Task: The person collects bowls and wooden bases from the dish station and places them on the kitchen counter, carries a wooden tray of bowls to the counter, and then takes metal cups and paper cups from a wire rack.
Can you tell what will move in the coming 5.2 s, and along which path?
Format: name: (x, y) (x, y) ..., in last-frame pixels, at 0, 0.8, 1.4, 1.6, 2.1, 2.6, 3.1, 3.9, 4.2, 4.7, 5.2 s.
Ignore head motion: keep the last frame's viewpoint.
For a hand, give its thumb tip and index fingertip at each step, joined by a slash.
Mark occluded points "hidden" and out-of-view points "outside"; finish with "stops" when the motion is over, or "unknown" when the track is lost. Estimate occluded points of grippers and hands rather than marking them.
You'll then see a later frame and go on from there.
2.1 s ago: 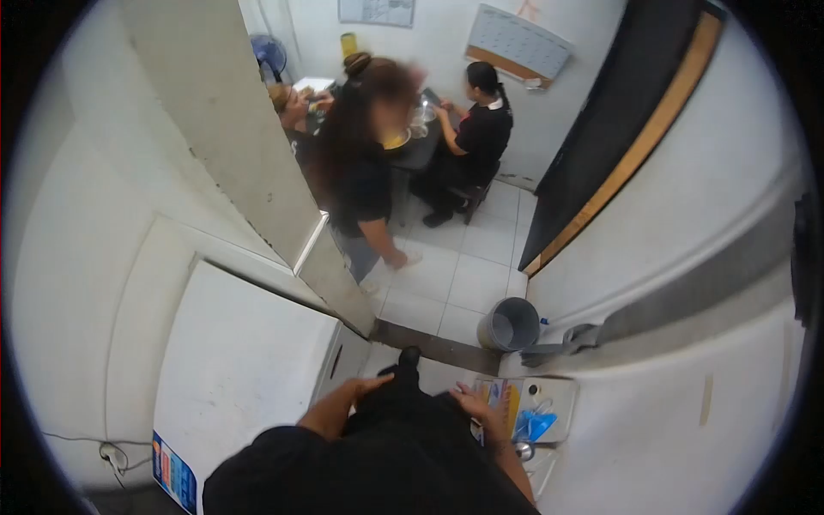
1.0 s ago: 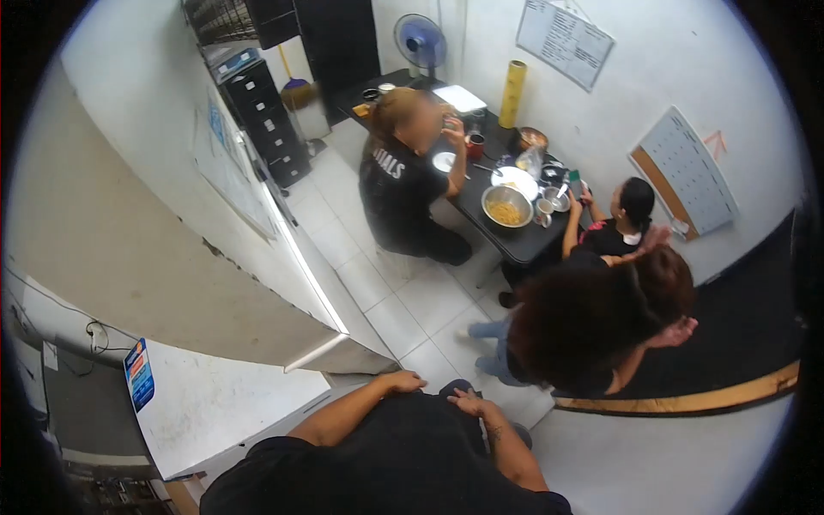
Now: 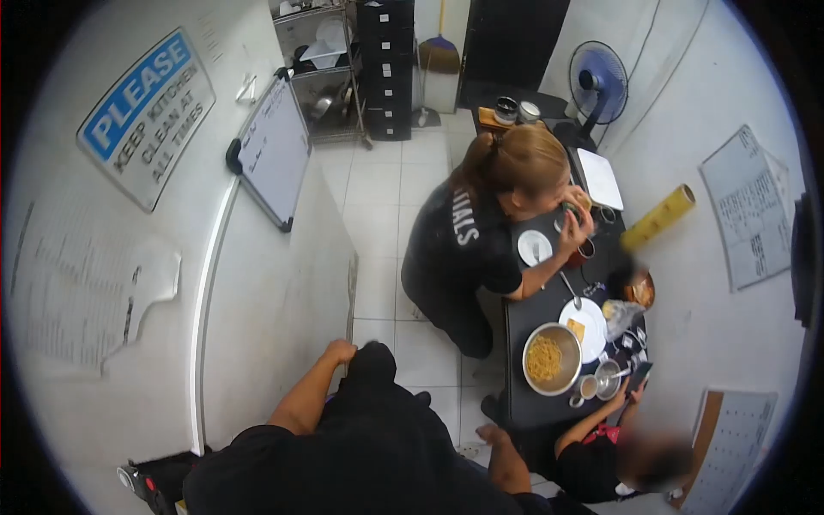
wooden tray with stacked bowls: (512, 121) (512, 121) (512, 121) (512, 121) (512, 121) (512, 121) (512, 122) (504, 119) (499, 117) (494, 115) (497, 108)
left hand: (357, 351)/(349, 353) (354, 213)/(346, 221) (369, 139)/(364, 149) (368, 122)/(363, 129) (408, 105)/(405, 109) (533, 104)/(531, 107) (550, 125)/(547, 133) (526, 114)/(529, 118) (515, 104)/(519, 106) (512, 102)/(511, 105) (519, 93)/(510, 102)
right hand: (474, 435)/(474, 434) (422, 292)/(423, 295) (399, 231)/(400, 239) (397, 195)/(397, 203) (432, 159)/(432, 165) (421, 134)/(418, 138) (427, 111)/(423, 116) (487, 109)/(479, 122) (492, 113)/(481, 128) (495, 109)/(483, 129) (499, 106)/(488, 125)

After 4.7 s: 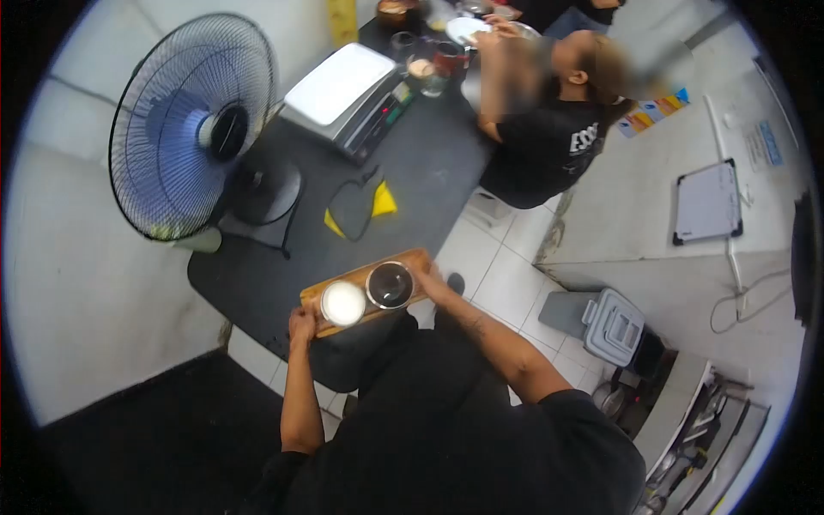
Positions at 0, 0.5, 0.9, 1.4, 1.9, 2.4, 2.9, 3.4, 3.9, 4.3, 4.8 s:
wooden tray with stacked bowls: (367, 294) (368, 292) (365, 294) (367, 294) (367, 294) (374, 304) (378, 307) (378, 315) (380, 313) (382, 310) (394, 307)
left hand: (310, 305)/(304, 310) (317, 286)/(339, 288) (297, 286)/(296, 293) (306, 287)/(309, 294) (319, 301)/(302, 300) (329, 304)/(303, 300) (333, 310)/(309, 300) (336, 321)/(318, 310) (336, 324)/(316, 311) (336, 316)/(316, 301) (347, 308)/(324, 291)
right hand: (408, 266)/(425, 262) (406, 259)/(422, 258) (409, 253)/(428, 256) (399, 257)/(429, 257) (407, 252)/(426, 259) (415, 267)/(433, 276) (418, 282)/(421, 282) (423, 296)/(421, 282) (424, 292)/(430, 276) (431, 291)/(438, 277) (452, 292)/(449, 285)

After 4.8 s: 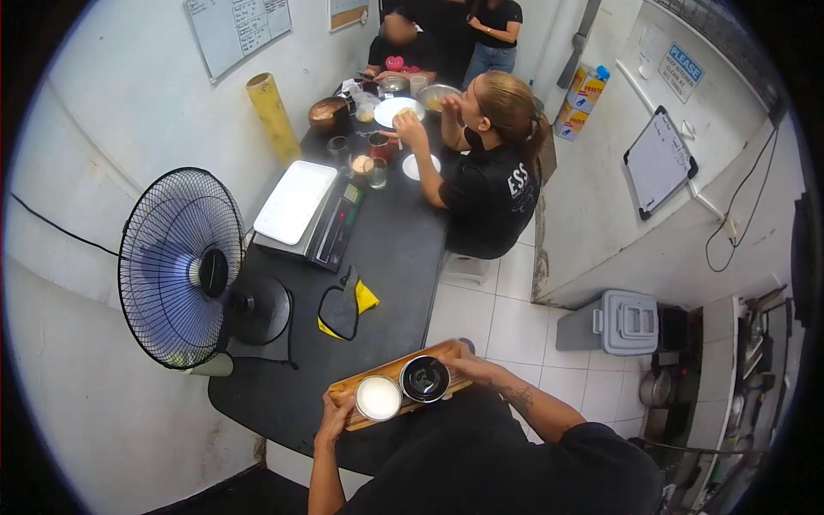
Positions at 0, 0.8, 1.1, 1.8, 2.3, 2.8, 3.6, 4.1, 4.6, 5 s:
wooden tray with stacked bowls: (400, 386) (454, 357) (493, 334) (555, 296) (541, 296) (517, 292) (567, 253) (583, 217) (585, 188) (586, 157)
left hand: (356, 398)/(334, 388) (408, 349)/(376, 331) (453, 324)/(419, 306) (536, 275)/(493, 263) (522, 273)/(476, 266) (494, 271)/(448, 262) (543, 257)/(493, 262) (572, 228)/(528, 248) (579, 193)/(539, 214) (587, 163)/(551, 188)
right hand: (438, 357)/(440, 352) (511, 339)/(511, 336) (545, 322)/(538, 321) (597, 292)/(587, 293) (596, 290)/(576, 293) (575, 283)/(555, 285) (600, 218)/(587, 229) (597, 175)/(586, 189) (593, 143)/(588, 159) (583, 125)/(584, 135)

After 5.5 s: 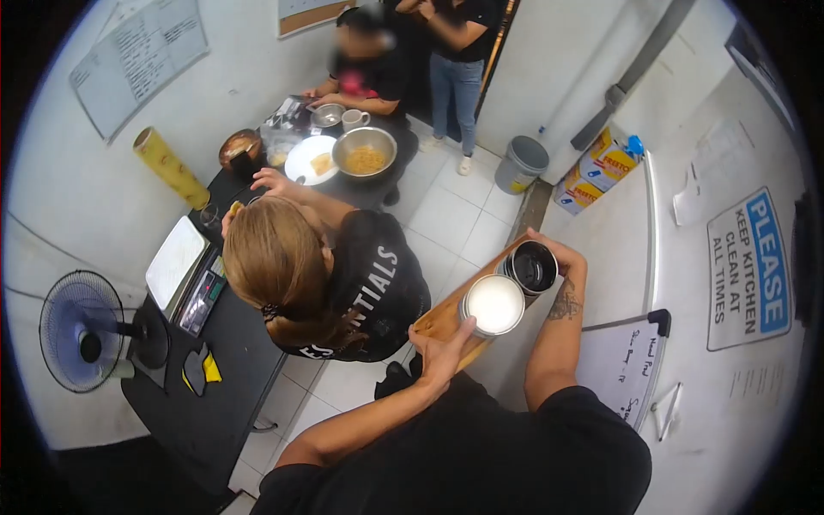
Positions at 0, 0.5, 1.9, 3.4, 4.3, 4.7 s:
wooden tray with stacked bowls: (492, 301) (492, 285) (560, 122) (736, 264) (756, 333) (749, 363)
left hand: (471, 322)/(415, 328) (473, 303)/(420, 308) (543, 104)/(523, 96) (738, 248)/(730, 245) (761, 321)/(756, 318) (754, 352)/(751, 352)
right hand: (529, 229)/(522, 252) (522, 218)/(518, 236) (595, 131)/(584, 148) (747, 283)/(734, 298) (758, 350)/(749, 356) (750, 377)/(742, 382)

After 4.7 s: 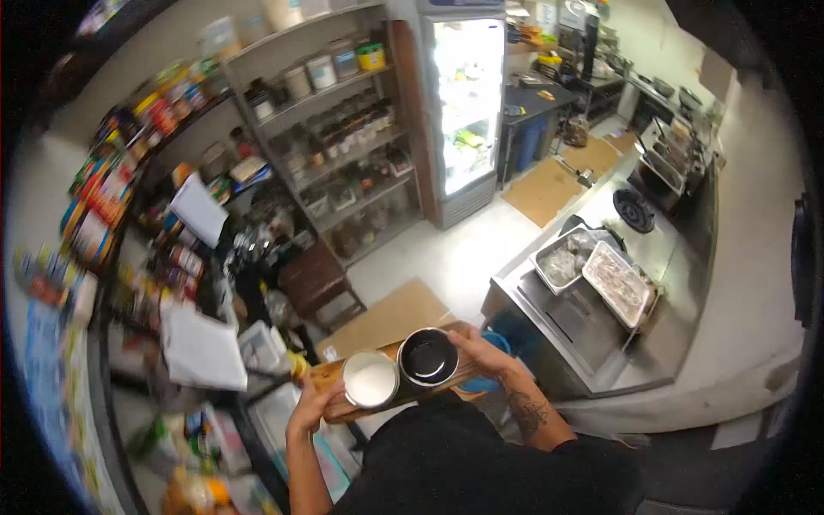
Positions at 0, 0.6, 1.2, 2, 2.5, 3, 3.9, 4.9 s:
wooden tray with stacked bowls: (394, 371) (428, 186) (514, 129) (547, 88) (537, 51) (521, 28) (496, 22) (493, 23)
left hand: (343, 383)/(323, 366) (397, 178)/(383, 176) (494, 115)/(482, 122) (534, 80)/(518, 88) (528, 46)/(513, 57) (516, 17)/(511, 27) (498, 11)/(493, 20) (496, 13)/(492, 22)
right hand: (452, 333)/(453, 325) (469, 173)/(479, 190) (544, 125)/(550, 141) (567, 84)/(566, 92) (545, 42)/(541, 51) (523, 15)/(518, 22) (491, 7)/(485, 15) (486, 9)/(480, 17)

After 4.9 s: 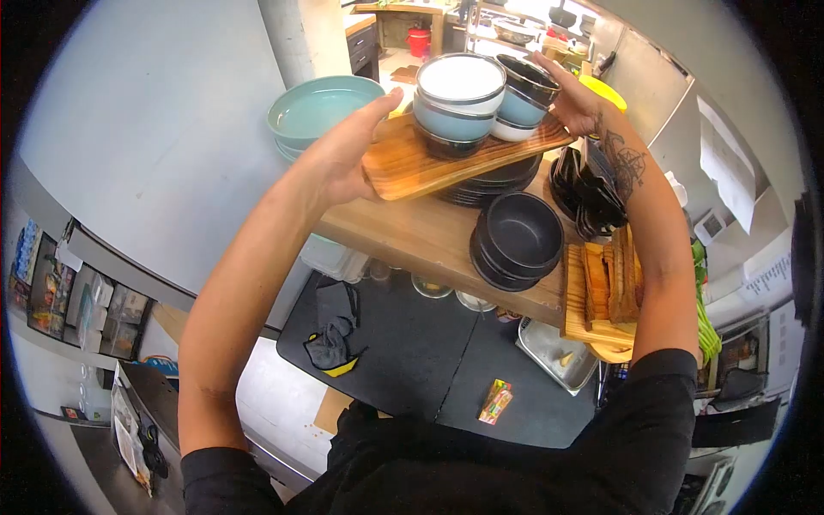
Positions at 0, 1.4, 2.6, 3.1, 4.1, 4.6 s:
left hand: (402, 86)/(412, 126) (170, 381)/(172, 372) (68, 336)/(69, 342) (94, 420)/(98, 424) unknown
right hand: (539, 56)/(517, 80) (254, 372)/(272, 373) (108, 326)/(112, 327) (81, 370)/(83, 375) (68, 434)/(73, 431) unknown

